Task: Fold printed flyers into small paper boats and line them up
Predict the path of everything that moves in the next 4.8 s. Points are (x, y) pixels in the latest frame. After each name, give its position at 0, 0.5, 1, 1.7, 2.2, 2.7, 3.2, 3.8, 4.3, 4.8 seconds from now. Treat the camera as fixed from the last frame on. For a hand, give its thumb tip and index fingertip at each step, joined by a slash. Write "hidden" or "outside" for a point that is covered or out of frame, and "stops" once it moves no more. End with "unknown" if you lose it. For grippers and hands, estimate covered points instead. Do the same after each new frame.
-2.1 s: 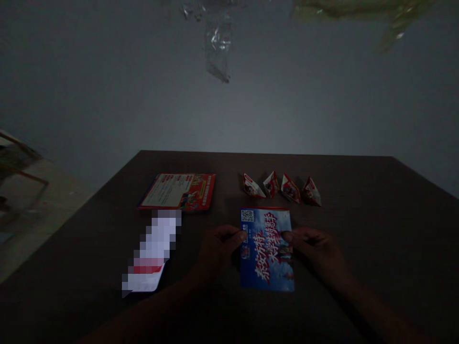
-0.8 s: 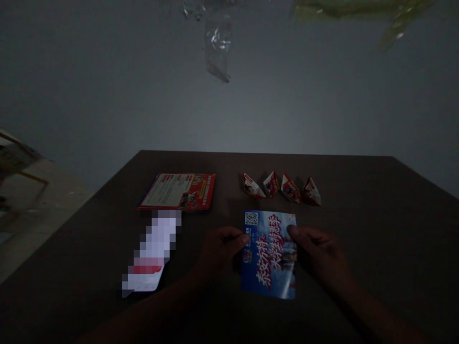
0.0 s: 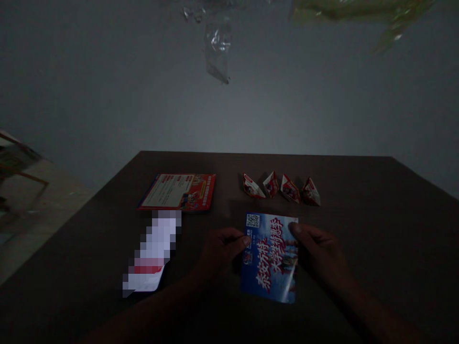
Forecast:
blue printed flyer: (270, 257) (271, 259) (270, 257) (265, 241) (263, 238) (259, 234) (261, 235) (258, 231) stops
left hand: (249, 239)/(247, 249) (251, 242)/(249, 251) (250, 239)/(247, 250) (245, 232)/(243, 240) (241, 230)/(240, 235) (240, 228)/(239, 233) (239, 228)/(240, 233) (237, 226)/(237, 231) stops
right hand: (292, 229)/(283, 235) (295, 226)/(287, 234) (294, 227)/(284, 234) (281, 236)/(279, 250) (280, 238)/(282, 253) (278, 242)/(279, 255) (278, 245)/(286, 261) (277, 247)/(282, 261) stops

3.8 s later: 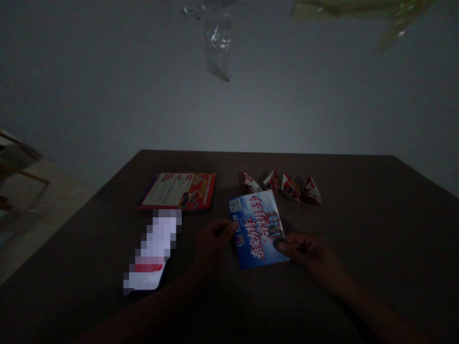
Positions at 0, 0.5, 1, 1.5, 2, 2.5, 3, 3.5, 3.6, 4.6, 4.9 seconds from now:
blue printed flyer: (258, 229) (257, 228) (258, 229) (266, 241) (263, 236) (270, 239) (276, 245) (274, 258) (275, 258) (271, 236) (272, 236)
left hand: (237, 224)/(237, 230) (237, 224)/(236, 229) (237, 223)/(237, 229) (246, 233)/(244, 241) (240, 227)/(238, 235) (238, 228)/(238, 221) (252, 256)/(260, 236) (261, 276)/(265, 247) (261, 276)/(266, 247) (254, 255)/(267, 251) (252, 252)/(261, 261)
right hand: (277, 246)/(282, 259) (276, 247)/(283, 262) (278, 247)/(279, 261) (281, 238)/(279, 247) (289, 238)/(283, 221) (291, 246)/(285, 237) (293, 247)/(286, 234) (288, 265)/(280, 249) (288, 263)/(280, 248) (286, 253)/(286, 266) (293, 248)/(294, 269)

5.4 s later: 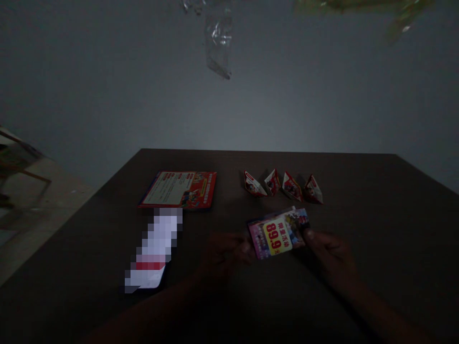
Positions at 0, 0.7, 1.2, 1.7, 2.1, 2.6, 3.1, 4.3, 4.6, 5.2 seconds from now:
blue printed flyer: (278, 234) (271, 262) (271, 283) (270, 283) (268, 275) (267, 276) (264, 275) (274, 291) (271, 281) (268, 287)
left hand: (248, 244)/(251, 268) (247, 235)/(253, 246) (258, 248)/(262, 249) (258, 251)/(260, 258) (254, 249)/(257, 253) (254, 248)/(255, 253) (253, 245)/(253, 253) (259, 246)/(257, 253) (257, 243)/(254, 252) (262, 246)/(263, 257)
right hand: (303, 233)/(296, 255) (296, 247)/(303, 273) (283, 259)/(294, 282) (282, 262)/(281, 254) (281, 254)/(277, 251) (281, 255)/(276, 253) (280, 253)/(277, 261) (279, 249)/(284, 263) (278, 246)/(279, 261) (270, 250)/(275, 270)

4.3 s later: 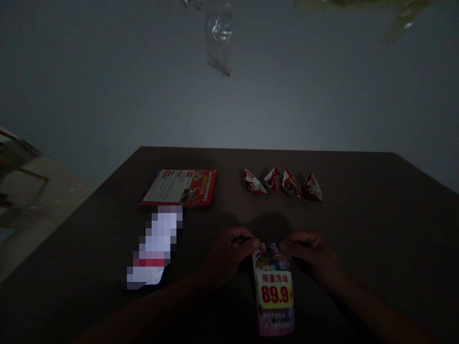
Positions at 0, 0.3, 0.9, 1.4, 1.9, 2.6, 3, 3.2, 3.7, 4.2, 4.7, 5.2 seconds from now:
blue printed flyer: (274, 287) (271, 277) (268, 283) (265, 278) (270, 288) (276, 288) (280, 297) (280, 297) (283, 290) (284, 293) (292, 275) (287, 269)
left hand: (260, 243)/(258, 250) (257, 240)/(254, 249) (262, 243)/(263, 254) (259, 237)/(260, 250) (266, 246)/(268, 253) (262, 245)/(264, 250) (265, 251)/(265, 258) (265, 253)/(266, 261) (264, 249)/(263, 257) (267, 253)/(264, 260) (263, 248)/(260, 255) (259, 241)/(255, 251)
right hand: (279, 245)/(284, 259) (278, 243)/(279, 258) (270, 246)/(275, 266) (269, 248)/(269, 268) (267, 258)/(273, 277) (267, 254)/(274, 274) (268, 253)/(273, 271) (267, 257)/(275, 274) (269, 252)/(275, 266) (269, 250)/(273, 259) (280, 231)/(285, 244) (282, 232)/(285, 243)

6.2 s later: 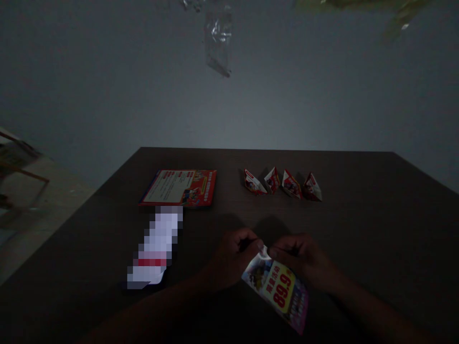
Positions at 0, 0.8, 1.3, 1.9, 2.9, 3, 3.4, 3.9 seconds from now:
blue printed flyer: (277, 285) (273, 276) (272, 274) (269, 267) (267, 263) (267, 261) (265, 259) (268, 263)
left hand: (262, 244)/(261, 253) (259, 239)/(257, 248) (258, 236)/(256, 246) (255, 234)/(253, 244) (251, 231)/(249, 240) stops
right hand: (268, 253)/(273, 268) (271, 251)/(276, 268) (272, 249)/(277, 266) (274, 248)/(279, 264) (276, 245)/(281, 261) (276, 243)/(283, 261) (275, 245)/(287, 260) (277, 244)/(302, 262)

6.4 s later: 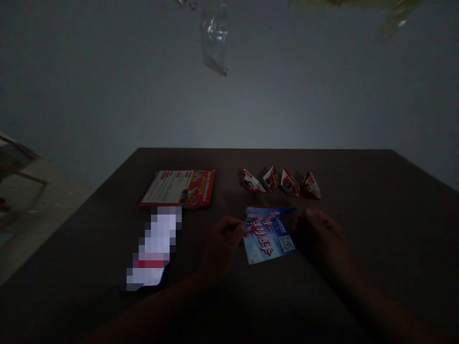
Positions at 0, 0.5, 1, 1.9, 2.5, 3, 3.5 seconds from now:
left hand: (245, 225)/(244, 228) (246, 230)/(245, 235) (250, 234)/(249, 238) (252, 251)/(257, 240) (252, 249)/(256, 242) (271, 284)/(275, 255) (276, 286)/(271, 247)
right hand: (305, 211)/(302, 223) (283, 252)/(281, 242) (271, 273)/(258, 245) (271, 269)/(260, 251) (276, 245)/(273, 252) (274, 240)/(277, 251) (273, 236)/(274, 245)

